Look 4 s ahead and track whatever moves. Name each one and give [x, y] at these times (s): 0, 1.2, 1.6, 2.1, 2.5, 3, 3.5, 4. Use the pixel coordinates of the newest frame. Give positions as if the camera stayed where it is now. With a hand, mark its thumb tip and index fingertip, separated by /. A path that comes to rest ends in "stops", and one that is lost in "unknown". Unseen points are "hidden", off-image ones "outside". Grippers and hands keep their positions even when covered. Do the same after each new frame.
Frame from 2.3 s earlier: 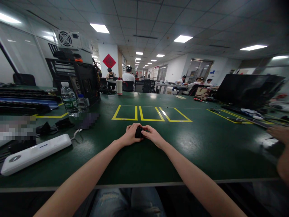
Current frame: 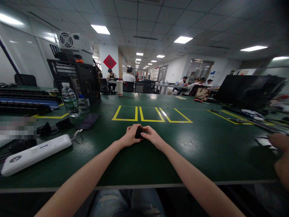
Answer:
black computer mouse: [139, 133] [139, 132] [136, 130] [134, 135] [85, 156] [40, 169] [122, 136] [140, 135]
black plastic mouse part: hidden [144, 132] [147, 136] [142, 139] [97, 153] hidden hidden hidden
left hand: [142, 139]/[143, 127] [142, 140]/[142, 127] [141, 136]/[139, 127] [137, 142]/[137, 130] [89, 164]/[94, 144] [50, 173]/[57, 153] [127, 145]/[127, 132] [145, 145]/[145, 129]
right hand: [142, 134]/[142, 129] [143, 135]/[142, 129] [144, 141]/[146, 129] [140, 145]/[141, 137] [87, 163]/[94, 148] [42, 173]/[52, 158] [125, 139]/[124, 134] [144, 139]/[143, 130]

